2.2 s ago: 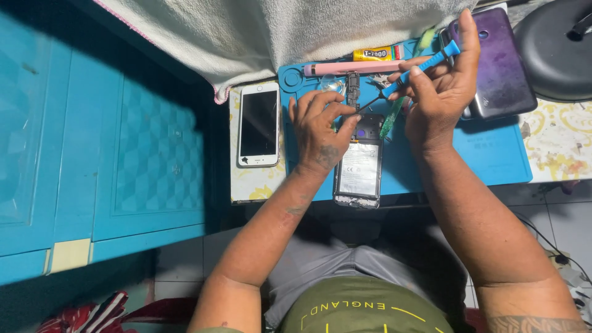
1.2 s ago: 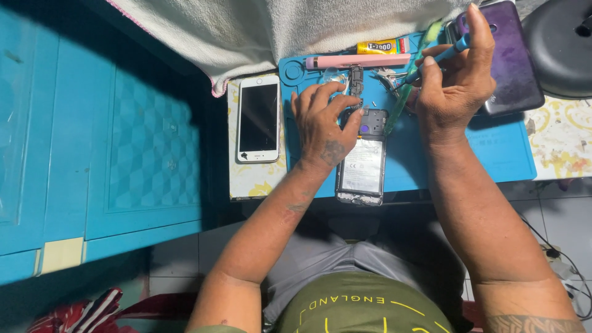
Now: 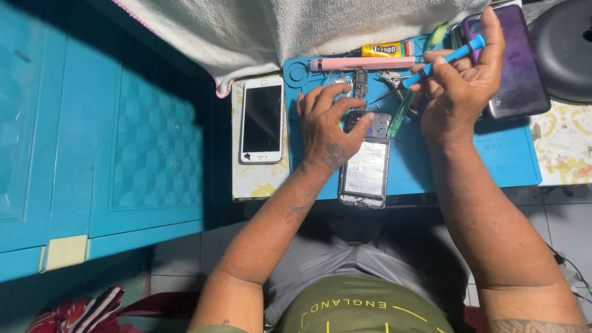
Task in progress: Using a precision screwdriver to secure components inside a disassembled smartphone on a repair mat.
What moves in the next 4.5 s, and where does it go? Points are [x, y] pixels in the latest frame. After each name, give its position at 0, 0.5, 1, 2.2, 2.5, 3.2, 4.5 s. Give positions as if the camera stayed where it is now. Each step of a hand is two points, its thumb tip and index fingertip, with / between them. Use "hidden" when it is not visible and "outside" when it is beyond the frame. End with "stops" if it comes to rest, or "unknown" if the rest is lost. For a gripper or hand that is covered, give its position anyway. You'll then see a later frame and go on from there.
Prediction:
blue precision screwdriver: [426, 72] [420, 74] [420, 74] [419, 76] [418, 77] [417, 76] [411, 78]
left hand: [371, 116]/[362, 106] [369, 114]/[363, 110] [368, 113]/[362, 113] [364, 112]/[358, 117] [363, 113]/[358, 116] [364, 114]/[357, 119] [356, 112]/[352, 121]
right hand: [436, 60]/[490, 13] [430, 64]/[484, 14] [430, 67]/[485, 11] [429, 67]/[485, 14] [427, 69]/[482, 14] [423, 69]/[479, 14] [407, 77]/[470, 14]

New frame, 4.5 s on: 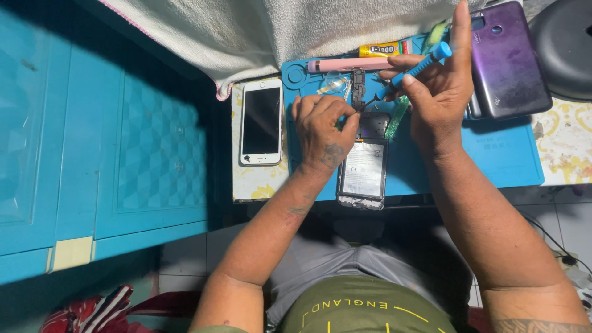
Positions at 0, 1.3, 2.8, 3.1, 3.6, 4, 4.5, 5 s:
blue precision screwdriver: [407, 78] [411, 76] [441, 84] [438, 86] [435, 87] stops
left hand: [352, 113]/[349, 122] [361, 115]/[354, 115] [385, 141]/[389, 134] [379, 130]/[380, 120] [377, 128]/[380, 122] stops
right hand: [402, 77]/[465, 13] [416, 71]/[479, 13] [448, 79]/[523, 22] [446, 82]/[517, 25] [441, 84]/[510, 24] [438, 83]/[510, 24] [438, 83]/[506, 23] [433, 84]/[499, 25]

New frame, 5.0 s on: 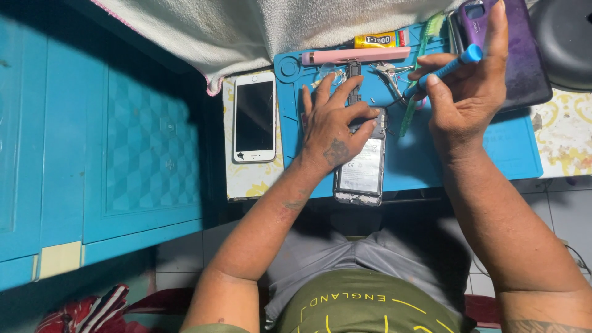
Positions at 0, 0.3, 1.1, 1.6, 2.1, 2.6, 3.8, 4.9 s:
blue precision screwdriver: [429, 80] [424, 86] [407, 94] [403, 91] [398, 91] [401, 89] [401, 86] [441, 86]
right hand: [432, 76]/[502, 13] [422, 86]/[479, 27] [412, 90]/[416, 62] [418, 80]/[416, 55] [403, 74]/[402, 58] [422, 76]/[404, 52] [415, 73]/[402, 48] [461, 74]/[492, 30]

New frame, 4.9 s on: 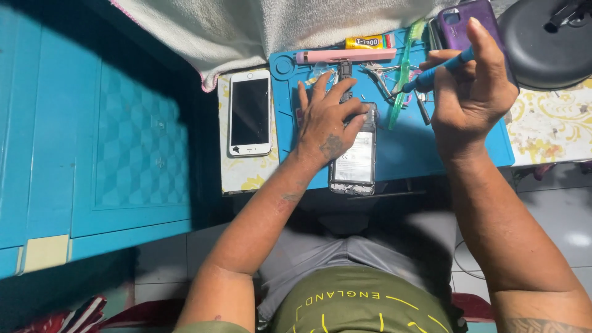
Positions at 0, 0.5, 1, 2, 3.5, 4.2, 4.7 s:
blue precision screwdriver: [428, 76] [434, 84] [434, 82] [370, 67] [405, 62] stops
left hand: [364, 118]/[364, 116] [365, 119]/[366, 112] [313, 95]/[319, 68] [294, 85]/[302, 60] [355, 100]/[356, 83] [354, 96]/[353, 93] [353, 94]/[352, 94]
right hand: [445, 66]/[472, 24] [449, 79]/[489, 41] [452, 80]/[498, 37] [379, 60]/[396, 21] [424, 47]/[453, 8] [418, 53]/[442, 15] [424, 51]/[451, 13]

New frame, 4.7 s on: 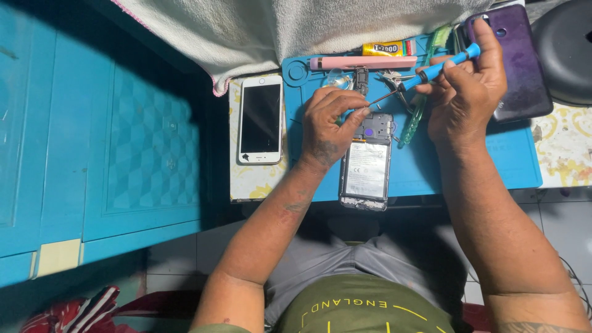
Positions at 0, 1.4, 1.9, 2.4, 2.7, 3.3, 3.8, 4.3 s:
right hand: [446, 65]/[479, 23] [454, 71]/[492, 22] stops

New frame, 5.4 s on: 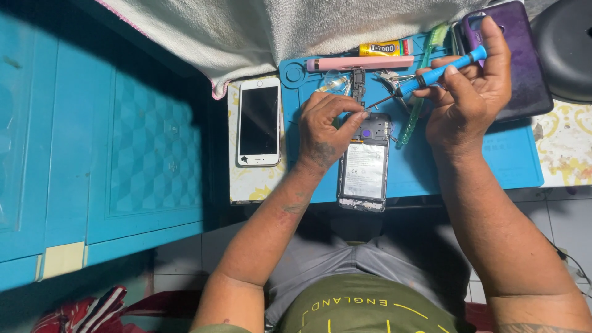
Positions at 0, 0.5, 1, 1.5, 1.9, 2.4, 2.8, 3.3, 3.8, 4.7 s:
blue precision screwdriver: [426, 79] [426, 81] [427, 82] [427, 82] [429, 82] [418, 87] [419, 85] [429, 81] stops
left hand: [365, 112]/[360, 114] [363, 114]/[356, 123] [361, 113]/[356, 120] [362, 113]/[357, 119] [346, 108]/[352, 101] [342, 106]/[347, 96] [344, 107]/[350, 97] [369, 118]/[365, 113] stops
right hand: [450, 71]/[488, 20] [449, 72]/[487, 22] [448, 76]/[488, 21] [448, 76]/[490, 23] [450, 74]/[489, 22] [436, 78]/[463, 29] [438, 74]/[469, 27] [454, 74]/[490, 20] [451, 75]/[487, 21] [449, 74]/[484, 21]

